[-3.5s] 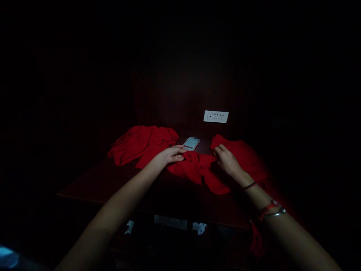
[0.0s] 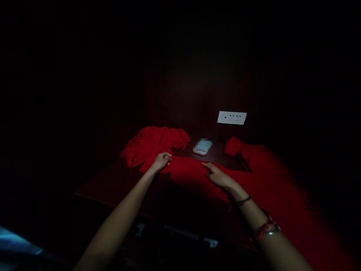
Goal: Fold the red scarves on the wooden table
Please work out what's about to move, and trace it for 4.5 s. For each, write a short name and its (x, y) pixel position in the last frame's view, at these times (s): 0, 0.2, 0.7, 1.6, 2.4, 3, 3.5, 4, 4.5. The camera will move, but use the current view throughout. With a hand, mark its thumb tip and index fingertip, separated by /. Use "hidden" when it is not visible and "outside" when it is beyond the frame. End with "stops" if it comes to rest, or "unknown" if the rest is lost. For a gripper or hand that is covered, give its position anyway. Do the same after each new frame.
red fringed scarf: (200, 181) (202, 177) (206, 180) (209, 181) (207, 183) (195, 181) (198, 180) (203, 183) (211, 180)
left hand: (170, 158)/(171, 157) (174, 163)/(174, 160) (175, 174)/(178, 172) (179, 173)/(177, 161) (175, 167)/(174, 159) (178, 170)/(174, 163) (178, 173)/(181, 172) (176, 173)/(178, 177) (187, 169)/(186, 171)

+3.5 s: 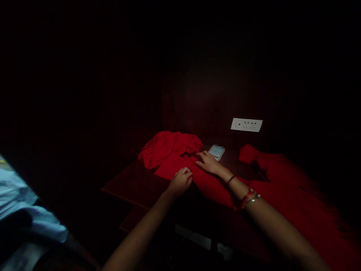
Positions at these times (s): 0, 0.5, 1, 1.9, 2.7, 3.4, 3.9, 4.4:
red fringed scarf: (212, 186) (217, 189) (225, 187) (235, 197) (211, 208) (207, 209) (211, 208) (217, 208)
left hand: (191, 177)/(194, 176) (189, 177)/(191, 181) (200, 174)/(198, 176) (222, 194)/(213, 190) unknown
right hand: (196, 163)/(196, 156) (203, 189)/(203, 172) (227, 186)/(228, 176) (238, 197)/(234, 172) (224, 187)/(231, 174) (226, 196)/(229, 177) (232, 204)/(235, 182) (236, 194)/(237, 174)

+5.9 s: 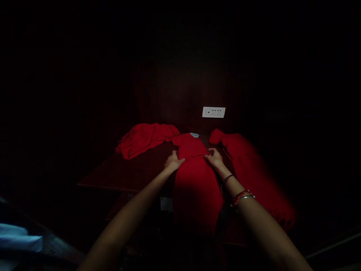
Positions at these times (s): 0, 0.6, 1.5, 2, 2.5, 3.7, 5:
left hand: (184, 160)/(177, 154) (182, 161)/(179, 151) (183, 168)/(180, 169) (182, 166)/(180, 167) (187, 168)/(183, 172) (187, 185)/(188, 173) (183, 175)/(178, 165)
right hand: (207, 157)/(208, 151) (207, 161)/(210, 153) (206, 166)/(209, 155) (209, 168)/(212, 155) (213, 167)/(218, 148) (215, 184)/(215, 165) (215, 175)/(215, 161)

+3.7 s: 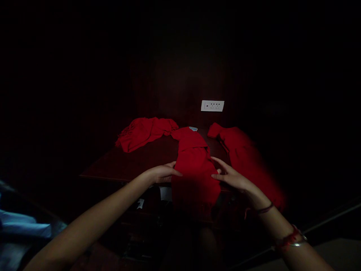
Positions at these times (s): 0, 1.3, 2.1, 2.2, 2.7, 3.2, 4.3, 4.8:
left hand: (185, 175)/(186, 164) (182, 166)/(177, 157) unknown
right hand: (212, 173)/(212, 157) (212, 167)/(213, 153) (208, 151)/(211, 145) (206, 149)/(208, 143) (210, 150)/(209, 141) (202, 154)/(197, 146) (186, 153)/(192, 142) (188, 156)/(192, 141)

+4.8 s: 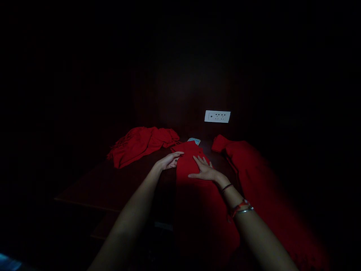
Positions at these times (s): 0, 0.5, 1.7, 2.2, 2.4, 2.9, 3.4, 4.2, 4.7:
right hand: (188, 176)/(194, 157) (186, 187)/(182, 169) (213, 183)/(203, 173) (215, 162)/(211, 159) (204, 152)/(206, 154) (204, 153)/(204, 150) (200, 154)/(202, 152) (184, 187)/(180, 172) (195, 163)/(192, 158)

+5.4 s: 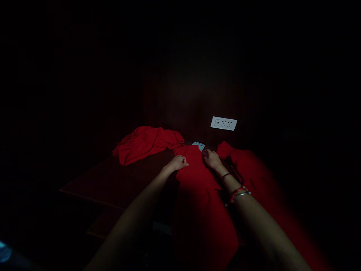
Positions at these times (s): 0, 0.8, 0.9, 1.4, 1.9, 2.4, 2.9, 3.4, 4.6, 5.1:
red fringed scarf: (202, 199) (200, 200) (198, 200) (198, 201) (199, 194) (197, 194) (196, 200) (195, 203) (204, 205) (206, 206)
left hand: (188, 165)/(186, 164) (187, 162)/(188, 164) (188, 161)/(187, 164) (184, 162)/(186, 160) (183, 158)/(183, 155) (188, 161)/(185, 155) (188, 165)/(186, 158) (181, 184)/(179, 174) (189, 188)/(186, 172) (188, 189)/(186, 171)
right hand: (205, 160)/(205, 154) (206, 165)/(204, 160) (209, 168)/(206, 161) (209, 162)/(207, 155) (202, 154)/(204, 150) (192, 163)/(192, 159) (190, 179)/(192, 167) (208, 208)/(207, 188) (221, 197)/(218, 184) (229, 195)/(223, 186)

